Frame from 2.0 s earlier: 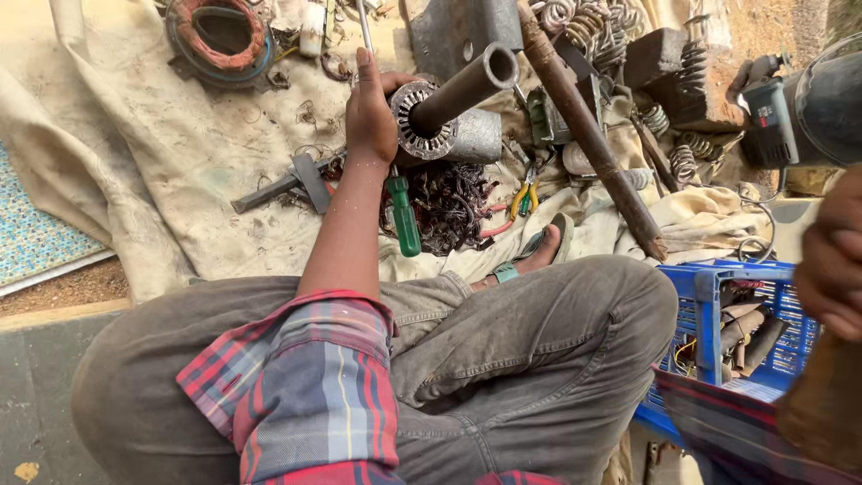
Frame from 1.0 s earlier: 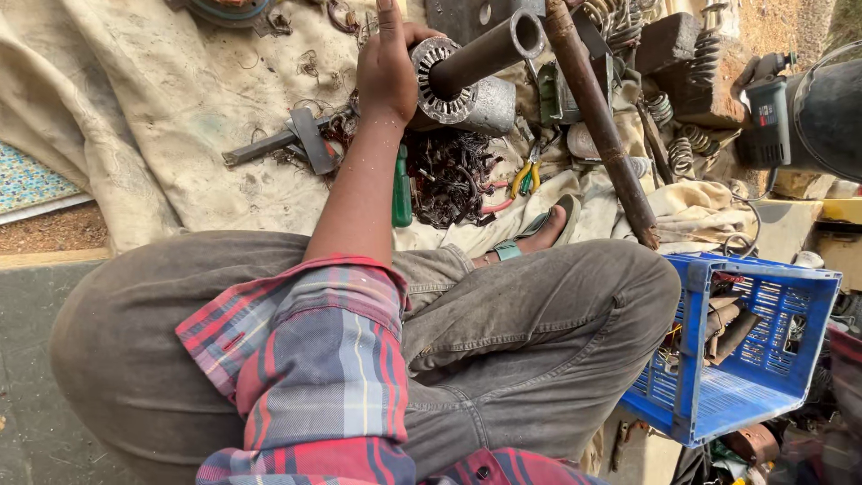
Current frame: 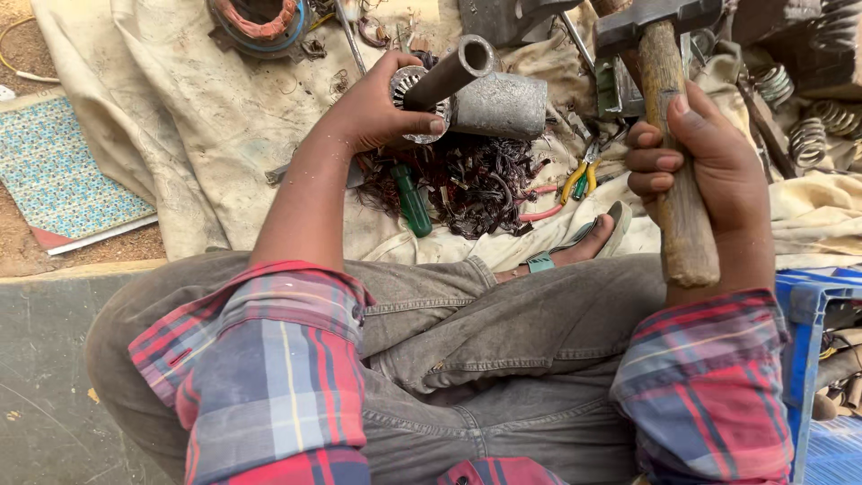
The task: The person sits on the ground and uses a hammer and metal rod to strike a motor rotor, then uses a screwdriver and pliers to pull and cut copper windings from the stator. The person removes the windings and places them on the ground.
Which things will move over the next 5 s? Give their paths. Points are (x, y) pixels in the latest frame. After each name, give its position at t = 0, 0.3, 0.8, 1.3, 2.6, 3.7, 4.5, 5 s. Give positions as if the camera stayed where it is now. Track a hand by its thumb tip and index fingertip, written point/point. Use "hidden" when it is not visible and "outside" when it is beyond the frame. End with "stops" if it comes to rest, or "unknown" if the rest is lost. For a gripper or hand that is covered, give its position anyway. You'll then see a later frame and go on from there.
wooden-handled hammer: (669, 121) (695, 119) (691, 118) (711, 148) (776, 320) (657, 140) (737, 217) (553, 295)
slotted motor stator with copper windings: (419, 105) (423, 108) (444, 81) (464, 88) hidden (439, 113) (439, 109) (442, 137)
short dark metal pipe: (446, 75) (462, 78) (476, 38) (540, 57) (403, 99) (450, 108) (428, 98) (428, 98)
left hand: (439, 121)/(420, 56) (425, 163)/(422, 57) (463, 128)/(438, 33) (434, 51)/(447, 40) unknown
right hand: (683, 90)/(662, 67) (710, 72)/(680, 72) (701, 72)/(672, 91) (742, 83)/(717, 53) (685, 226)/(753, 82) (665, 98)/(655, 99) (769, 227)/(762, 149) (531, 331)/(584, 175)

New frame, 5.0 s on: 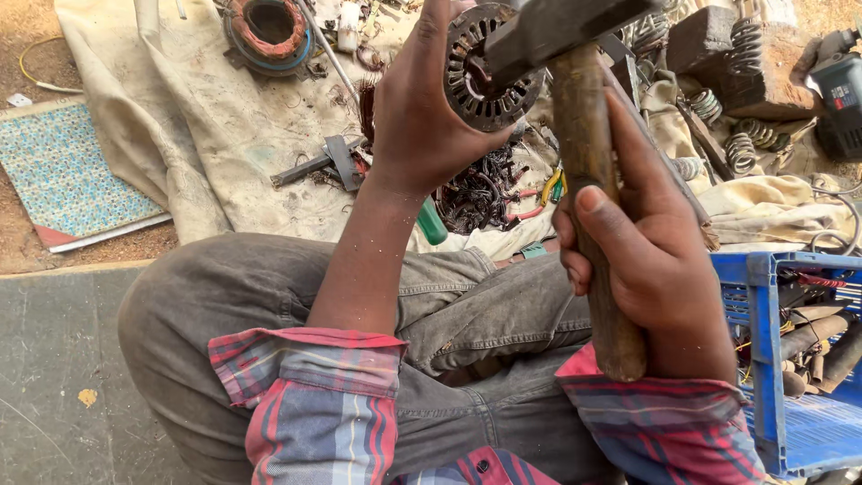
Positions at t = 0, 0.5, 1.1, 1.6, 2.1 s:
wooden-handled hammer: (590, 164) (694, 147) (534, 134) (518, 120) hidden
slotted motor stator with copper windings: (492, 70) (394, 48) (269, 20) outside (326, 57)
right hand: (578, 185)/(606, 77) (694, 93)/(697, 41) (547, 105)/(564, 75) (470, 161)/(470, 129) (476, 182)/(547, 38)

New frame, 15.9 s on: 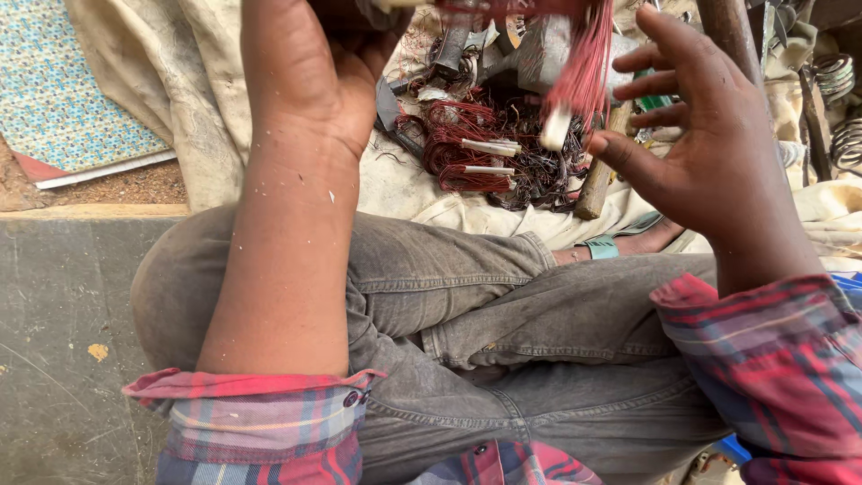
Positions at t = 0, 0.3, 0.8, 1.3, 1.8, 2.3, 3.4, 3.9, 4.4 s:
slotted motor stator with copper windings: (361, 11) (538, 72) (498, 65) (435, 21) (377, 8) (375, 19) (451, 66) (420, 76) (526, 107)
small bundle of copper wire: hidden hidden (567, 141) (628, 177) (604, 213) (525, 179) stops
left hand: outside (566, 74)/(482, 9) (544, 50)/(496, 21) outside (308, 1)/outside (312, 9)/outside (365, 36)/outside (359, 42)/(425, 17) (439, 68)/(517, 60)
right hand: (587, 132)/(637, 4) (697, 199)/(630, 40) (600, 153)/(585, 101) (628, 171)/(579, 105) (607, 182)/(592, 157) (637, 124)/(620, 65) (696, 110)/(670, 102) (608, 161)/(629, 88) (612, 175)/(675, 110)

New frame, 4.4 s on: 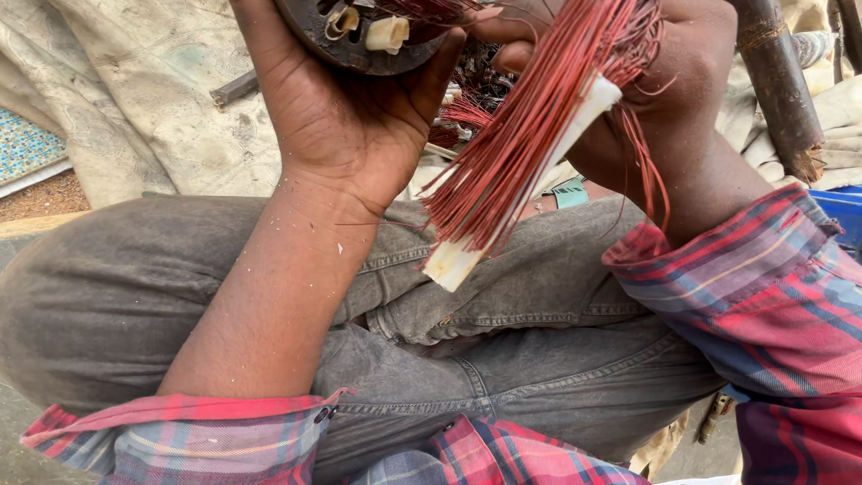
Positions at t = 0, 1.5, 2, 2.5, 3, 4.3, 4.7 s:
slotted motor stator with copper windings: (366, 24) (378, 33) (360, 22) outside outside (503, 61) (492, 62)
left hand: outside outside outside outside outside (506, 103)/(568, 20) (529, 134)/outside
right hand: (496, 101)/outside (527, 66)/(537, 18) (518, 48)/(514, 15) (552, 27)/outside (533, 22)/(559, 18) outside (553, 49)/outside

